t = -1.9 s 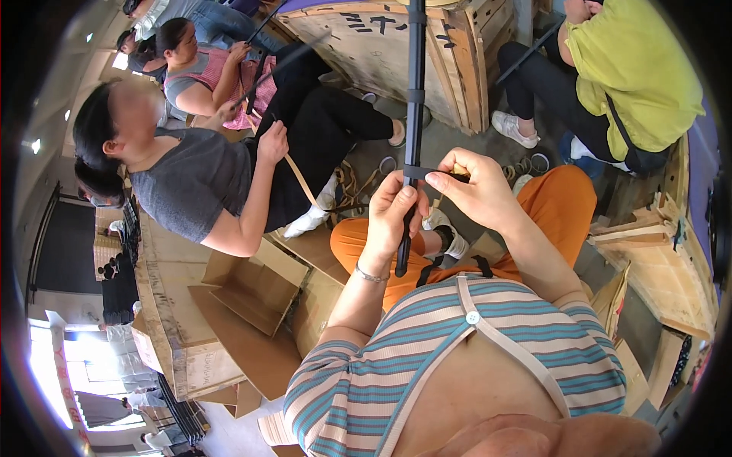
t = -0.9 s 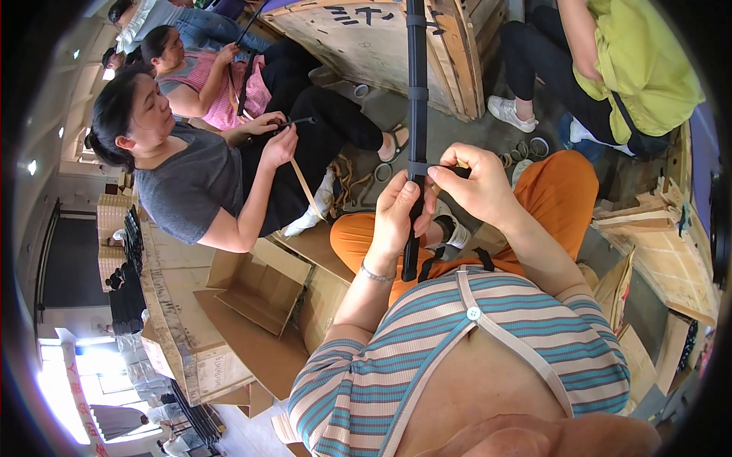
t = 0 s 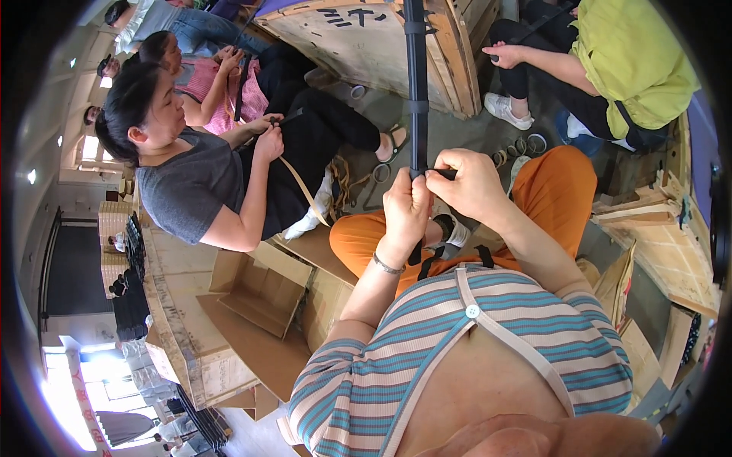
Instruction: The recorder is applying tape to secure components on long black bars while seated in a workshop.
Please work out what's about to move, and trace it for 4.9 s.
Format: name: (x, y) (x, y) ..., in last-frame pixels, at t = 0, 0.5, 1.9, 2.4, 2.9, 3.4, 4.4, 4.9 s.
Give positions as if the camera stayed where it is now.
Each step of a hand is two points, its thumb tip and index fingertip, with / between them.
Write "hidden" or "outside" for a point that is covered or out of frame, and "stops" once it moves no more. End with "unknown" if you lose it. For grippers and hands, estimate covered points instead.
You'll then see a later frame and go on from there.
long black bar: (419, 114) (339, 127) (374, 81) (370, 74) (344, 91) (372, 69) (354, 85) (362, 81)
black tape strip with tan backing: (446, 174) (465, 193) (419, 167) (430, 181) (432, 199) (440, 201) (440, 181) (435, 184)
left hand: (419, 174)/(423, 186) (362, 182)/(392, 188) (429, 188)/(430, 190) (431, 197)/(430, 199) (424, 196)/(423, 190) (438, 210)/(435, 202) (435, 211)/(423, 198) (436, 204)/(431, 203)
right hand: (431, 175)/(443, 175) (460, 174)/(470, 174) (427, 180)/(421, 161) (442, 187)/(433, 179) (430, 201)/(425, 193) (433, 208)/(425, 198) (441, 178)/(434, 168) (439, 191)/(427, 175)

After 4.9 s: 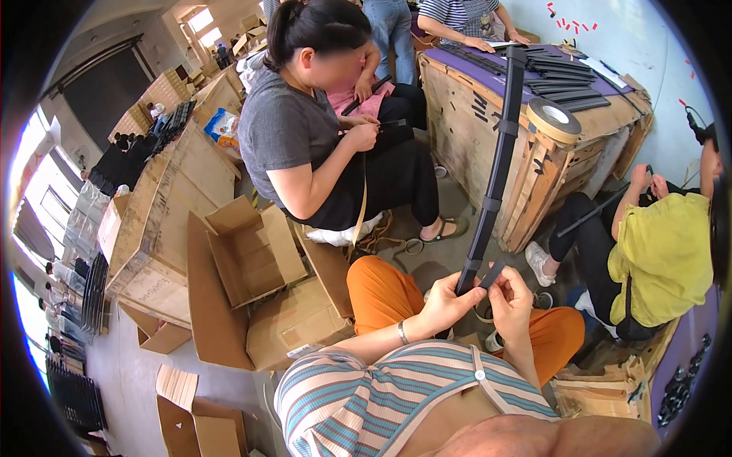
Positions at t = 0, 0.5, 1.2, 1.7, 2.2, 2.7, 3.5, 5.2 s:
long black bar: (499, 177) (489, 179) (488, 193) (487, 204) (475, 193) (479, 219) (513, 228) (510, 207)
black tape strip with tan backing: (492, 276) (488, 276) (491, 280) (492, 284) (491, 268) (503, 299) (498, 272) (494, 265)
left hand: (485, 290)/(480, 288) (479, 288)/(474, 286) (480, 294)/(474, 292) (485, 295)/(479, 293) (484, 281)/(480, 280) (477, 312)/(475, 310) (482, 302)/(487, 306) (452, 234)/(481, 264)
right hand: (490, 283)/(491, 268) (492, 286)/(494, 264) (500, 285)/(502, 269) (541, 262)/(543, 256) (491, 276)/(490, 269) (522, 277)/(515, 283) (493, 263)/(485, 263) (495, 240)/(499, 258)

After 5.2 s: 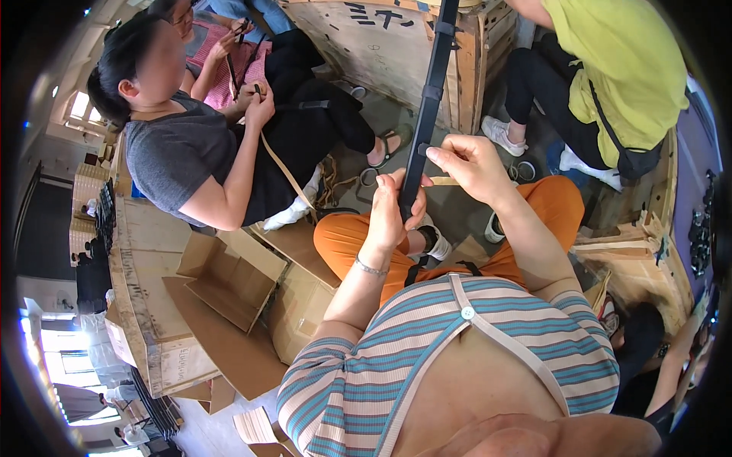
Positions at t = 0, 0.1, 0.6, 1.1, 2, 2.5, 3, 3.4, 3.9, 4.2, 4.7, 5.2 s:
long black bar: (430, 105) (430, 105) (433, 108) (433, 106) (422, 89) (427, 99) (403, 97) (419, 103) (408, 95) (409, 92) (399, 93) (394, 103)
black tape strip with tan backing: (444, 179) (444, 178) (446, 180) (450, 183) (426, 169) (447, 167) (434, 170) (442, 180) (451, 178) (447, 171) (441, 170) (445, 181)
left hand: (375, 172)/(428, 183) (378, 173)/(429, 184) (381, 174)/(431, 184) (395, 181)/(429, 186) (414, 179)/(410, 181) (409, 185)/(414, 180) (394, 182)/(414, 186) (408, 192)/(413, 179) (391, 177)/(425, 195) (393, 172)/(425, 188) (399, 173)/(422, 185) (390, 192)/(421, 203)
right hand: (430, 152)/(446, 168) (430, 152)/(446, 167) (430, 150)/(449, 167) (428, 152)/(448, 168) (420, 163)/(422, 153) (442, 169)/(454, 167) (442, 176)/(456, 176) (441, 181)/(456, 174) (438, 182)/(462, 181) (434, 172)/(441, 171) (426, 170)/(433, 170) (462, 149)/(468, 151)

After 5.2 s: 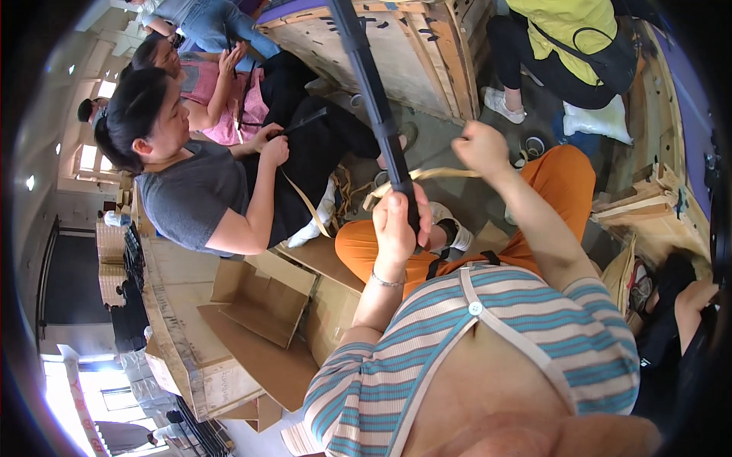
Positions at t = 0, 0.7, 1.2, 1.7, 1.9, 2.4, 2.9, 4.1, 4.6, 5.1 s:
long black bar: (377, 109) (392, 92) (373, 95) (355, 104) (346, 96) (349, 33) outside hidden hidden hidden
black tape strip with tan backing: (448, 173) (392, 156) (430, 131) (445, 141) (463, 155) (475, 169) (464, 157) (449, 166) (452, 169) (454, 171)
left hand: (388, 194)/(423, 198) (403, 174)/(442, 186) (407, 171)/(421, 181) (375, 169)/(399, 167) (357, 151)/(384, 149) (334, 53)/(361, 64) (323, 4)/(347, 16) outside outside outside
right hand: (459, 139)/(465, 140) (388, 105)/(386, 121) (418, 107)/(418, 109) (434, 120)/(434, 119) (452, 139)/(453, 133) (469, 155)/(468, 151) (458, 160)/(456, 157) (450, 173)/(447, 172) (446, 173)/(443, 168) (442, 171)/(441, 165)

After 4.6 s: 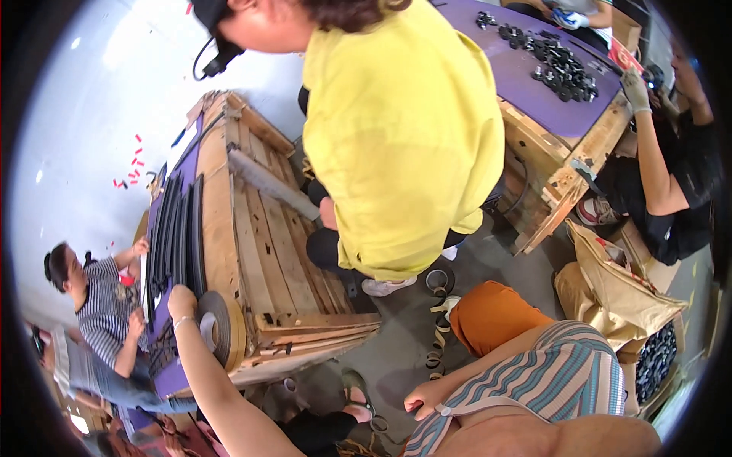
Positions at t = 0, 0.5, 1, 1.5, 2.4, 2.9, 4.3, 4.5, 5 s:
long black bar: hidden hidden (168, 416) outside outside outside outside stops
black tape strip with tan backing: (416, 408) (419, 405) (422, 402) (421, 453) outside outside outside outside outside
left hand: (184, 291)/(184, 294) (170, 279)/(169, 283) outside outside outside outside outside outside outside
right hand: (418, 420)/(410, 412) (414, 420)/(406, 413) (423, 401)/(417, 400) (412, 454)/(400, 452) outside outside outside outside outside

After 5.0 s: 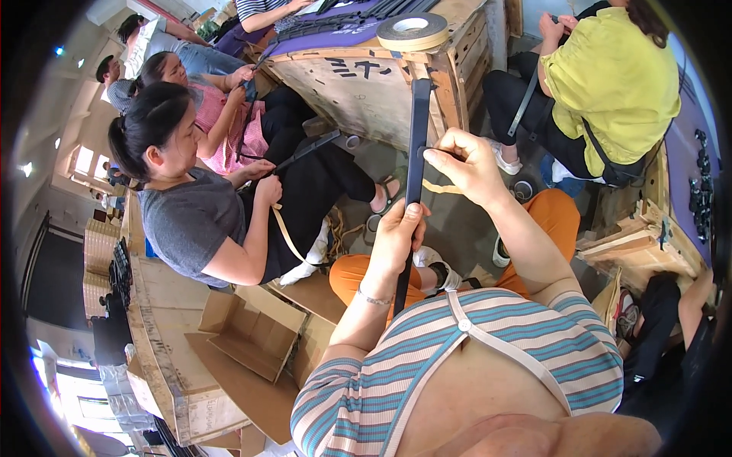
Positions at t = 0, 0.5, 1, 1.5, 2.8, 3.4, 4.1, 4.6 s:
long black bar: (414, 194) (414, 196) (416, 194) (416, 196) (406, 211) (399, 210) (398, 214) (401, 217)
black tape strip with tan backing: (446, 186) (448, 193) (449, 198) (450, 202) (448, 181) (443, 180) (435, 190) (434, 192)
left hand: (417, 203)/(427, 198) (417, 201)/(426, 213) (418, 200)/(429, 214) (419, 204)/(424, 222) (395, 224)/(415, 230) (391, 214)/(406, 220) (386, 219)/(410, 228) (390, 216)/(417, 223)
right hand: (428, 155)/(444, 163) (424, 158)/(440, 165) (423, 157)/(443, 165) (421, 160)/(438, 170) (437, 180)/(452, 185) (435, 179)/(447, 182) (436, 192)/(452, 194) (432, 192)/(454, 195)

